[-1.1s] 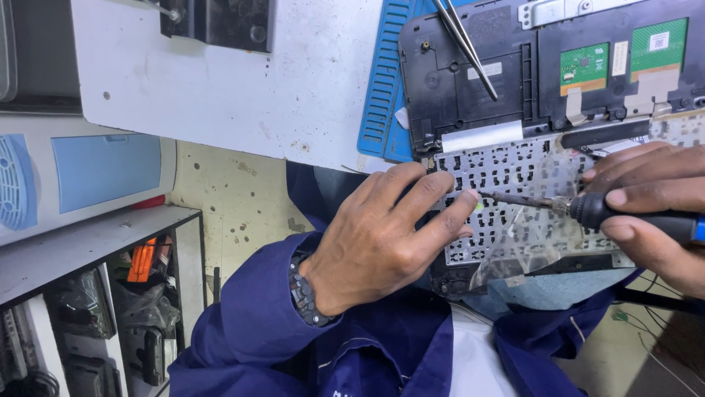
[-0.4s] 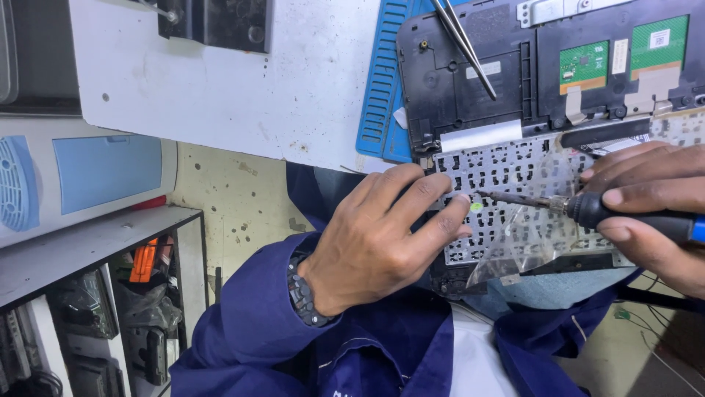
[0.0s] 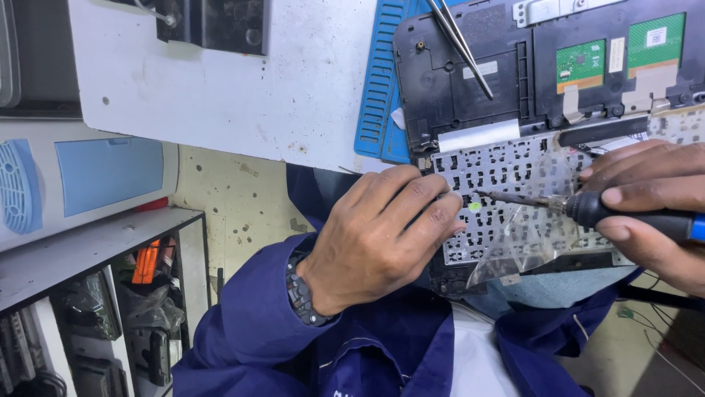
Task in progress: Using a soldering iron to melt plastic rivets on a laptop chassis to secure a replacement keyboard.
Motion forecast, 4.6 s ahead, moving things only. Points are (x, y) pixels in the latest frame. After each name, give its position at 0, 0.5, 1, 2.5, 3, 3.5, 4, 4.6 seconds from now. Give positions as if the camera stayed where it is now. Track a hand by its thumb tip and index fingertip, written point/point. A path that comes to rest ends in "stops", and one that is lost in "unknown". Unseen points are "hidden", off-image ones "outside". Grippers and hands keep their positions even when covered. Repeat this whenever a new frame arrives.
right hand: (611, 226)/(608, 195) (617, 224)/(614, 194) (615, 223)/(615, 196) (629, 220)/(625, 197) (626, 219)/(624, 197) (626, 217)/(623, 197) (627, 217)/(622, 195) (637, 215)/(630, 192)

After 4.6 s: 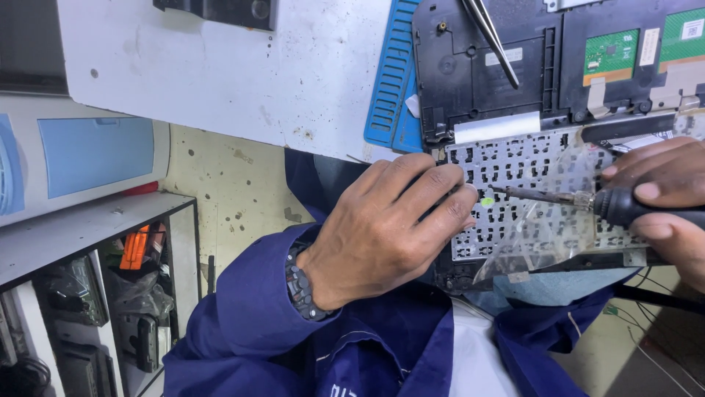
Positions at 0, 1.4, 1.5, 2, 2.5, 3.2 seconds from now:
soldering iron with black and blue handle: (615, 205) (613, 205) (613, 207) (631, 205) (674, 196) (660, 201)
left hand: (473, 210)/(467, 194) (471, 209)/(465, 195) (470, 209)/(464, 195) (471, 220)/(467, 206) (513, 285)/(510, 231) (466, 209)/(459, 212)
right hand: (650, 217)/(644, 193) (647, 219)/(643, 194) (646, 218)/(644, 195) (677, 211)/(668, 191) outside outside/(694, 178)

